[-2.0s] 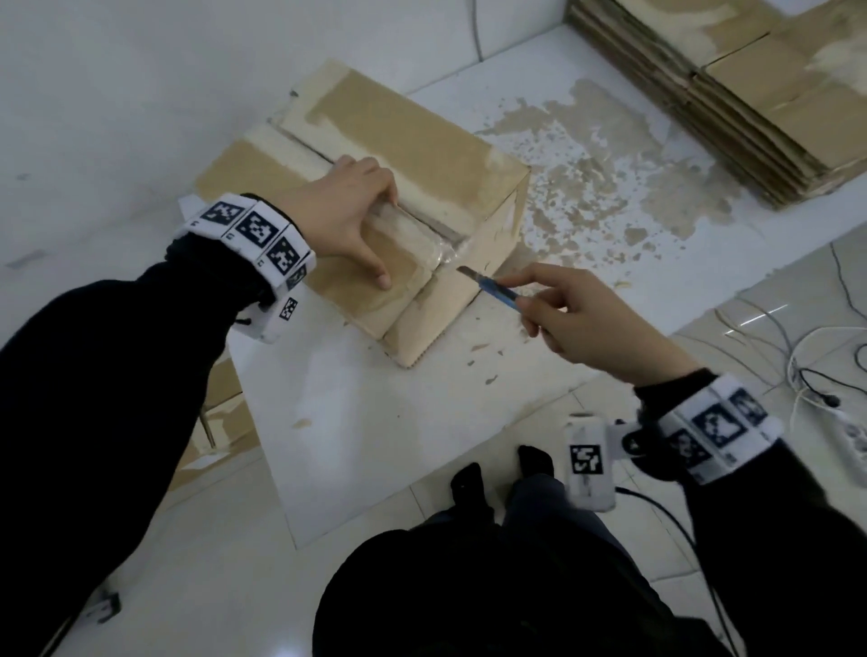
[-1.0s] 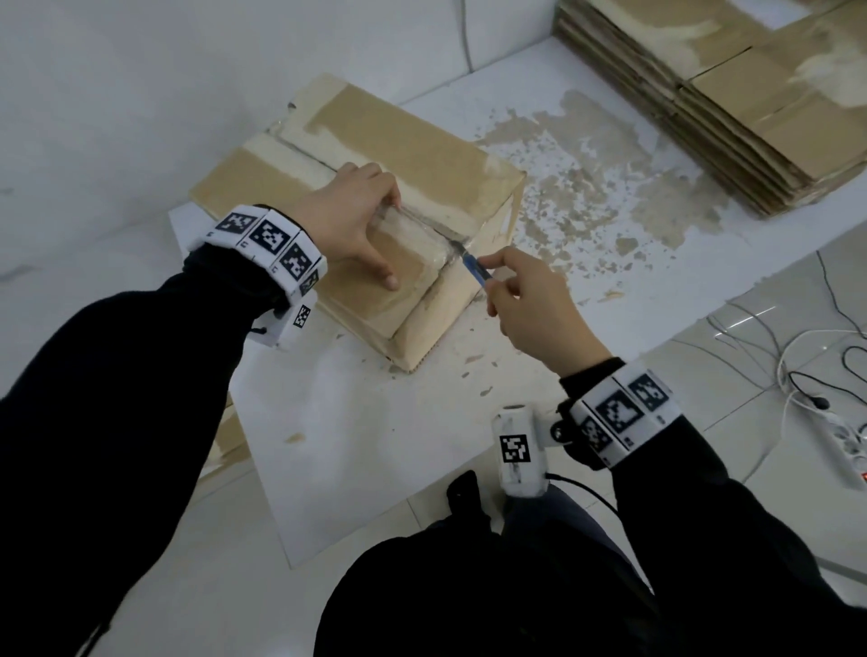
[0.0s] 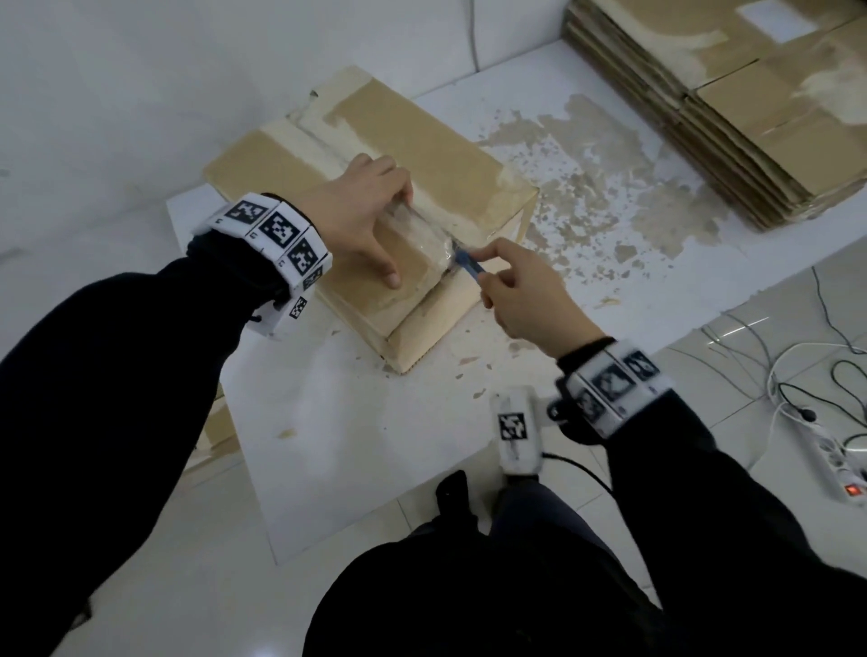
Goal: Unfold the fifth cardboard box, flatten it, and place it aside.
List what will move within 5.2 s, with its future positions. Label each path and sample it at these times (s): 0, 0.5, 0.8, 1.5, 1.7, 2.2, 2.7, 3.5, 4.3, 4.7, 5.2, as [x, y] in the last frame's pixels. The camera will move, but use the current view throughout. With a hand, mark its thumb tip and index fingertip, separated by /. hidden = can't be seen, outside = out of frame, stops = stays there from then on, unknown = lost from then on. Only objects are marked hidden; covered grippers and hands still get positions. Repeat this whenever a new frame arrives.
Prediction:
worn cardboard box with white label: [379, 214] [386, 212] [393, 214] [397, 200] [398, 200] [402, 203] [454, 208] [462, 237] [454, 245] [452, 246] [493, 246]
blue utility knife: [469, 264] [477, 309] [487, 265] [488, 254] [474, 254] [524, 199] [579, 114] [568, 226] [579, 250] [581, 198] [616, 253]
left hand: [403, 287]/[405, 208] [408, 274]/[402, 198] [429, 204]/[392, 221] [441, 198]/[417, 215] [436, 206]/[420, 222] [441, 198]/[428, 214] [386, 225]/[372, 198] [521, 271]/[452, 218] [477, 200]/[452, 227] [462, 204]/[454, 224] [460, 188]/[458, 208]
right hand: [485, 267]/[471, 263] [502, 315]/[483, 305] [509, 266]/[486, 249] [554, 270]/[516, 251] [538, 258]/[495, 239] [582, 205]/[535, 188] [618, 119]/[600, 123] [609, 207]/[589, 211] [626, 247]/[609, 241] [644, 213]/[625, 200] [620, 235]/[610, 230]

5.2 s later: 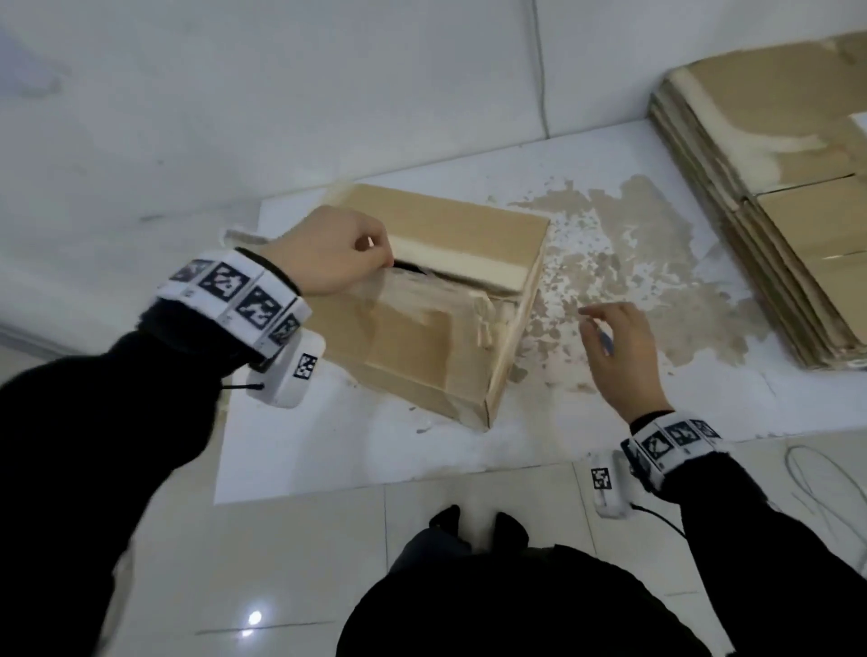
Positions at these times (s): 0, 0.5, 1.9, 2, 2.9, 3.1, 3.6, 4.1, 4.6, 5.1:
worn cardboard box with white label: [413, 298] [401, 293] [398, 265] [406, 225] [375, 211] [400, 206] [436, 245] [450, 233] [439, 243] [436, 244]
blue utility knife: [604, 340] [634, 375] stops
left hand: [387, 244]/[390, 259] [378, 408]/[375, 361] [244, 287]/[239, 254] [257, 242]/[253, 199] [490, 133]/outside [518, 190]/[483, 96] [493, 208]/[491, 142] [483, 261]/[460, 160] [430, 288]/[407, 193] [511, 231]/[487, 190]
right hand: [586, 322]/[583, 314] [482, 215]/[497, 167] [529, 321]/[526, 301] [513, 322]/[557, 284] [432, 335]/[492, 310] [428, 352]/[482, 306] [600, 229]/[545, 269] [618, 187]/[566, 208] [550, 177]/[532, 139] [495, 239]/[501, 172]

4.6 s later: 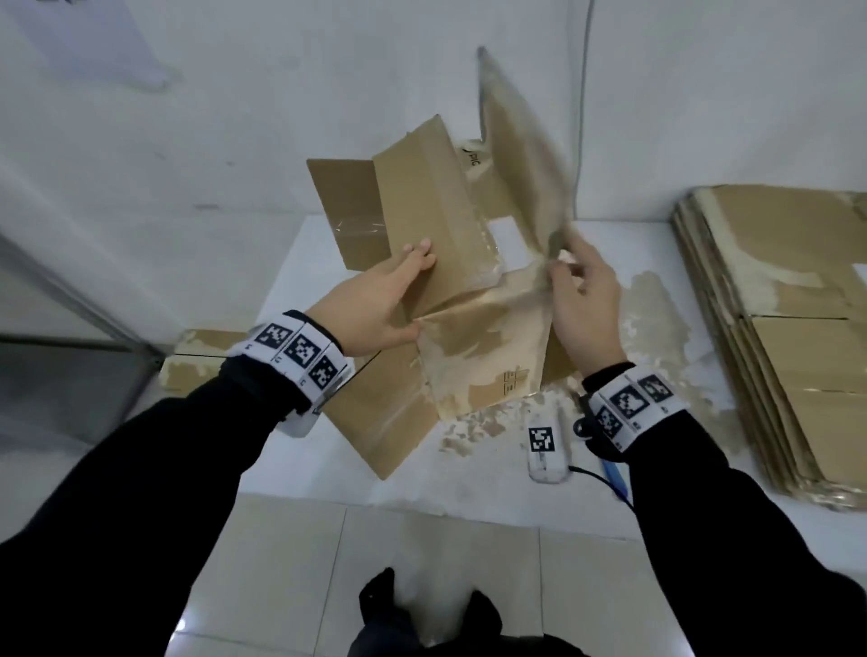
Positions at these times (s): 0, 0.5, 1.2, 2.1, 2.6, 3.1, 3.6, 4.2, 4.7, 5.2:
worn cardboard box with white label: [447, 291] [444, 292] [403, 298] [406, 308] [422, 288] [425, 329] [418, 324] [421, 335] [416, 348] [415, 357]
left hand: [429, 329]/[429, 243] [509, 297]/[497, 257] [375, 309]/[383, 272] [393, 370]/[396, 317] [474, 301]/[462, 266] [439, 404]/[447, 356] [372, 336]/[374, 333] [424, 294]/[423, 259] [393, 343]/[370, 293] [335, 334]/[309, 334]
right hand: [556, 259]/[547, 223] [496, 300]/[517, 243] [446, 325]/[466, 323] [546, 244]/[544, 243] [476, 362]/[484, 347] [455, 381]/[483, 346] [457, 354]/[480, 346] [438, 288]/[457, 266] [441, 332]/[478, 309] [523, 349]/[540, 360]

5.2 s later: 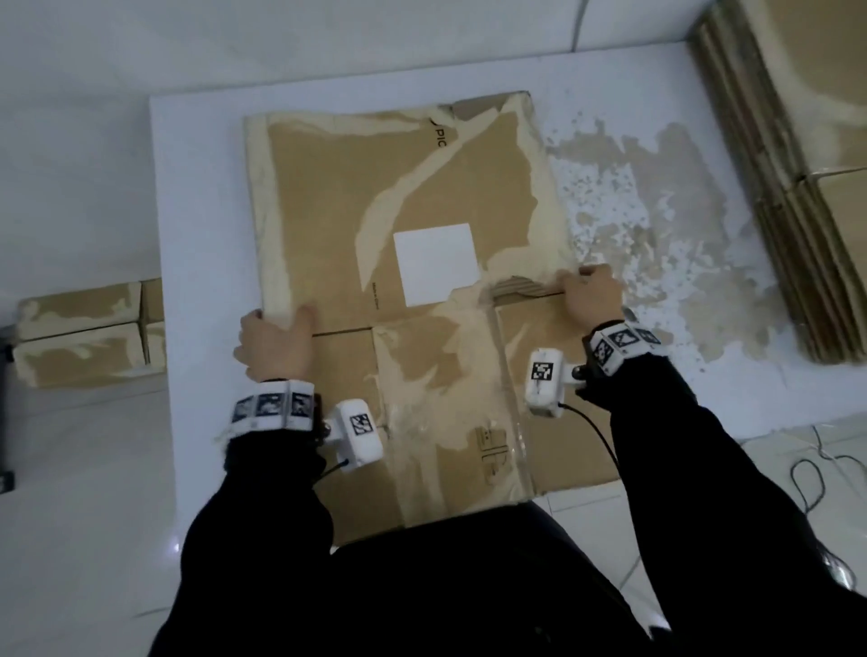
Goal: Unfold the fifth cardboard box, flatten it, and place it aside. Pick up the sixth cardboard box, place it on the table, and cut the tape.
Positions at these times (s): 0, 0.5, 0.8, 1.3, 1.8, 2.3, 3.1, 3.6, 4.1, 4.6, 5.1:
worn cardboard box with white label: [427, 312] [602, 243] outside outside outside outside hidden hidden hidden hidden hidden
taped cardboard box with printed logos: [154, 322] [154, 322] [154, 322] [154, 322] [154, 322] [154, 322] [154, 322] [154, 322] [154, 322] [154, 322] [199, 313]
left hand: [306, 310]/[260, 315] [357, 226]/[324, 238] [697, 131]/[654, 136] [834, 141]/[790, 145] [805, 165]/[760, 157] [852, 194]/[800, 180] outside outside outside [26, 442]/[28, 447] [167, 320]/[152, 315]
right hand: [561, 271]/[575, 276] [727, 173]/[724, 203] outside outside outside outside [508, 561]/[513, 569] [304, 573]/[303, 592] [9, 585]/[14, 590] [196, 396]/[202, 401] [249, 301]/[271, 303]

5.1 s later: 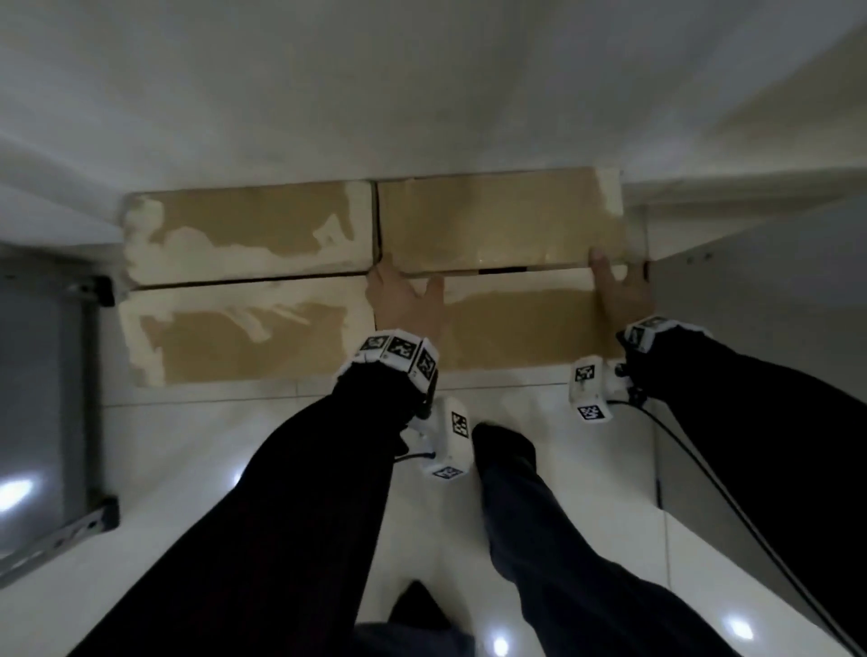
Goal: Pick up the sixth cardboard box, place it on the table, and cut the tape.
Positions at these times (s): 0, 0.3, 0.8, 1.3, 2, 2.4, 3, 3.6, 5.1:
taped cardboard box with printed logos: [501, 268] [506, 273] [742, 443] hidden hidden hidden hidden hidden hidden
left hand: [432, 274]/[389, 256] [434, 274]/[388, 265] [261, 394]/[161, 276] unknown
right hand: [601, 254]/[619, 261] [607, 262]/[599, 280] outside unknown

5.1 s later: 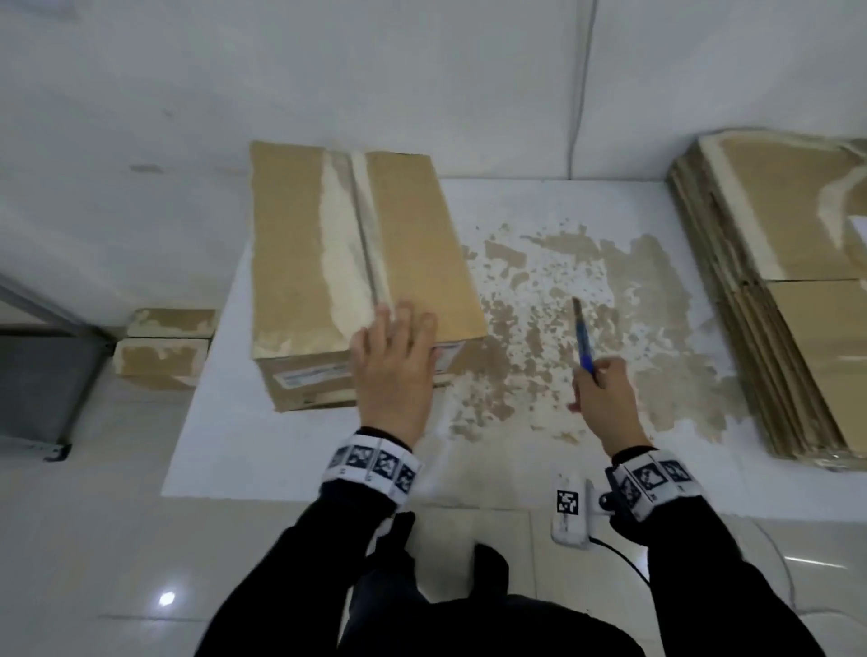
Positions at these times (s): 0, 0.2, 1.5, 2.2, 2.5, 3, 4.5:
blue utility knife: [584, 345] [474, 285] [433, 192] [454, 266] [478, 259] [468, 303] [486, 395]
taped cardboard box with printed logos: [363, 271] [335, 276] [413, 267] [422, 264] [426, 264] [427, 269] [443, 280]
left hand: [434, 348]/[424, 320] [407, 352]/[394, 324] [407, 289]/[403, 248] [407, 290]/[410, 246] [409, 292]/[409, 250] [414, 293]/[409, 246] [461, 282]/[467, 289]
right hand: [577, 365]/[581, 366] [439, 292]/[456, 306] [438, 193]/[434, 188] [456, 264]/[449, 262] [473, 265]/[461, 244] [464, 298]/[455, 295] [480, 399]/[474, 371]

